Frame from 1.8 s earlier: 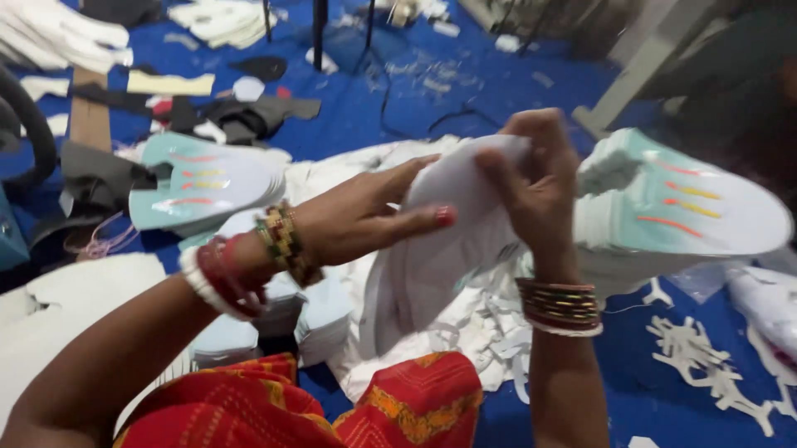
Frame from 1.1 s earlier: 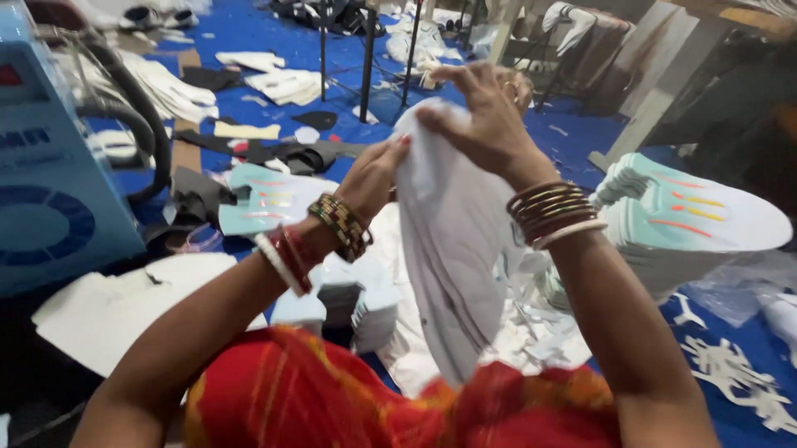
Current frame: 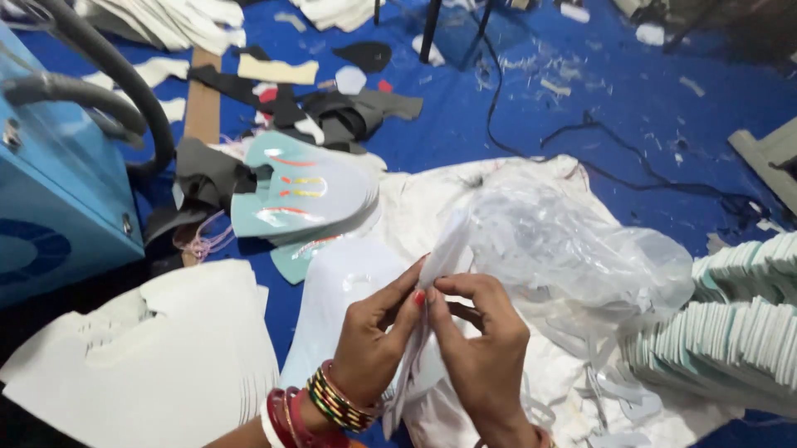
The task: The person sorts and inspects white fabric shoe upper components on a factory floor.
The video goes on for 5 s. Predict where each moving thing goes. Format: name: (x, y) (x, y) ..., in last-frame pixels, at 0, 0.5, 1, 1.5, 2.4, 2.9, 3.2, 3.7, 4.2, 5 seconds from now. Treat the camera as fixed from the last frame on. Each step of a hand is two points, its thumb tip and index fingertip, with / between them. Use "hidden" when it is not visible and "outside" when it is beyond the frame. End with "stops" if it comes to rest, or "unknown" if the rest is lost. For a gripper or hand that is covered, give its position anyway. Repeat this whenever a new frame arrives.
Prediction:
bunch of white fabric shoe uppers: (423, 317) (469, 354) (539, 420) outside (487, 395) (501, 362) stops
white and mint striped shoe upper: hidden hidden (595, 394) outside outside outside (606, 341) (369, 308) (319, 272) (339, 292)
left hand: (422, 299)/(427, 259) (462, 345)/(456, 263) (547, 333)/(528, 342) (507, 350)/(511, 343) (413, 365)/(408, 357) (471, 368)/(415, 340) (484, 264)/(464, 234) (332, 318)/(357, 282) (263, 249)/(278, 215) (294, 306)/(276, 262)
right hand: (435, 294)/(443, 281) (450, 329)/(455, 315) (650, 439)/(623, 410) outside unknown

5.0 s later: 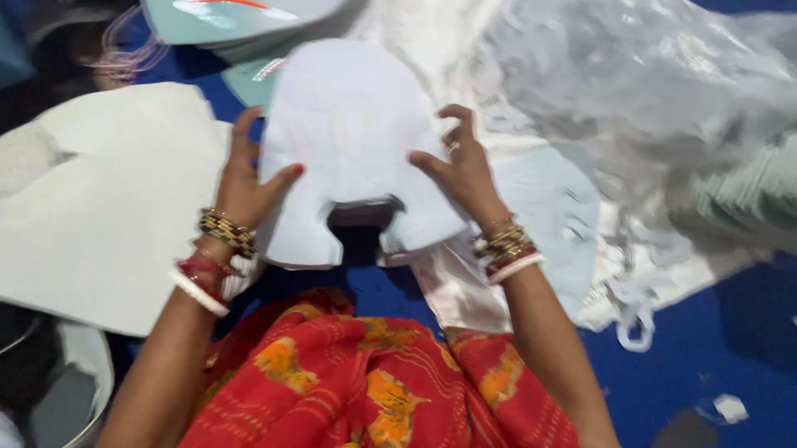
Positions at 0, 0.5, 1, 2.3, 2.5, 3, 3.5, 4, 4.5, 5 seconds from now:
glossy U-shaped reinforcement strip: hidden (689, 244) (675, 240) (362, 130) (359, 127) (360, 133) (356, 134) (359, 137) (353, 137) (353, 133)
right hand: (409, 156)/(433, 116) (660, 272)/(665, 264) (716, 258)/(719, 256) (380, 101)/(382, 96) (377, 101)/(371, 93) (375, 107)/(368, 100) (383, 131)/(371, 111) (391, 143)/(396, 127) (381, 161)/(378, 155) (355, 173)/(359, 121)

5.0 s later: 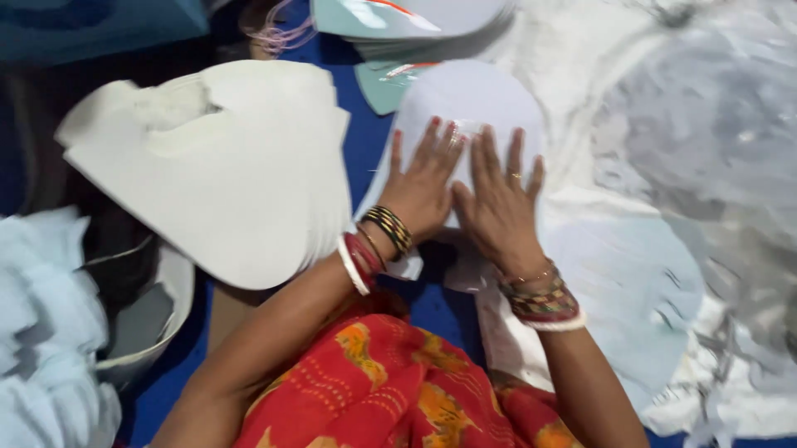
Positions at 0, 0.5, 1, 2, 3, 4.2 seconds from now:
bunch of white fabric shoe uppers: (616, 292) (616, 292) (616, 292) (616, 292) (636, 280) (637, 295)
left hand: (451, 187)/(458, 136) (374, 208)/(389, 196) (502, 338)/(526, 334) (496, 358)/(509, 362) (601, 328)/(609, 289) (594, 312)/(581, 305)
right hand: (455, 186)/(475, 137) (533, 248)/(557, 215) (538, 301)/(548, 288) (537, 250)/(533, 219) (634, 315)/(632, 300) (619, 321)/(617, 321)

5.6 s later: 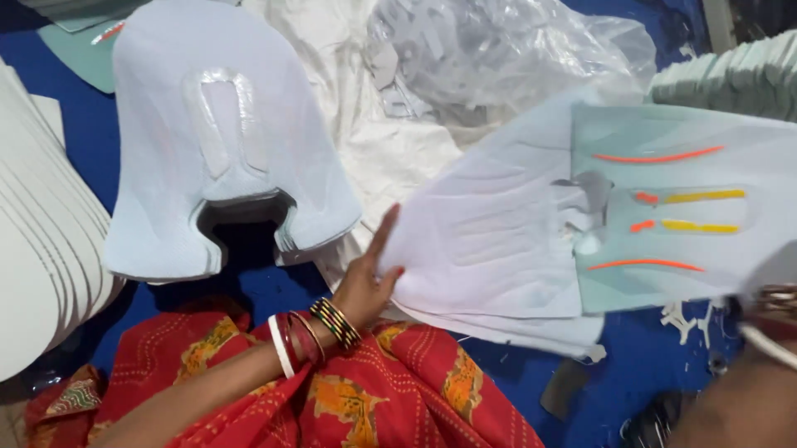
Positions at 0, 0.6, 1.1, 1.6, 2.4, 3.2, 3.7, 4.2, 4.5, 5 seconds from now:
bunch of white fabric shoe uppers: (498, 236) (435, 225) stops
white and mint striped shoe upper: hidden hidden (559, 112) (357, 283) (338, 239) (361, 250) (322, 182) (356, 234) outside (272, 133)
left hand: (402, 279)/(396, 211) (365, 283)/(372, 252) (415, 293)/(404, 222) (331, 303)/(352, 271) (300, 293)/(323, 257) (349, 299)/(382, 265) (207, 268)/(292, 206) (135, 370)/(302, 324) outside (20, 109)/(190, 107)

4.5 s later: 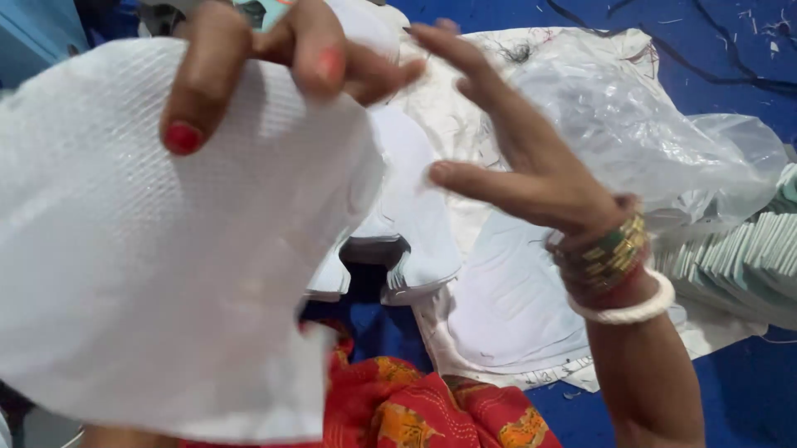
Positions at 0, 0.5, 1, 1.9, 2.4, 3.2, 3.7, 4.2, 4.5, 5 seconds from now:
white and mint striped shoe upper: (181, 236) (385, 185) (374, 173) (365, 192) stops
glossy U-shaped reinforcement strip: hidden hidden hidden hidden hidden (487, 301) (353, 210) (360, 166) (364, 168) (364, 171)
left hand: (223, 115)/(276, 76) (256, 152)/(339, 162) (331, 190)/(307, 132) (279, 253)/(283, 229) unknown
right hand: (452, 170)/(449, 55) (443, 170)/(448, 139) (423, 190)/(437, 152) (472, 254)/(471, 238) (629, 403)/(645, 400) (472, 294)/(487, 292) (392, 195)/(403, 164) (374, 153)/(381, 139) (377, 153)/(379, 142) (376, 157)/(375, 144)

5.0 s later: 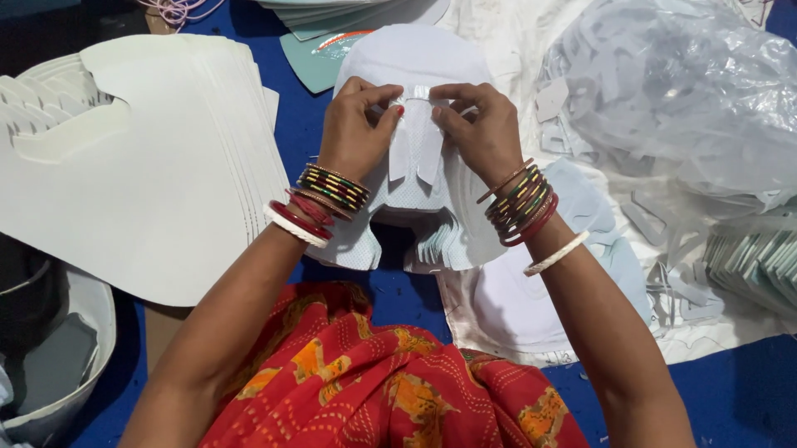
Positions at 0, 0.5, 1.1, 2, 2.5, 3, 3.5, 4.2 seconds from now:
left hand: (400, 111)/(402, 90) (407, 144)/(402, 98) (424, 199)/(412, 137) (468, 310)/(469, 294) (466, 306)/(468, 296) (470, 306)/(470, 296) (473, 300)/(472, 294) (478, 293)/(483, 290)
right hand: (436, 113)/(434, 94) (438, 141)/(436, 103) (515, 218)/(533, 194) (523, 330)/(528, 324) (573, 363)/(576, 360) (534, 332)/(538, 329) (554, 346)/(557, 349) (483, 324)/(502, 308)

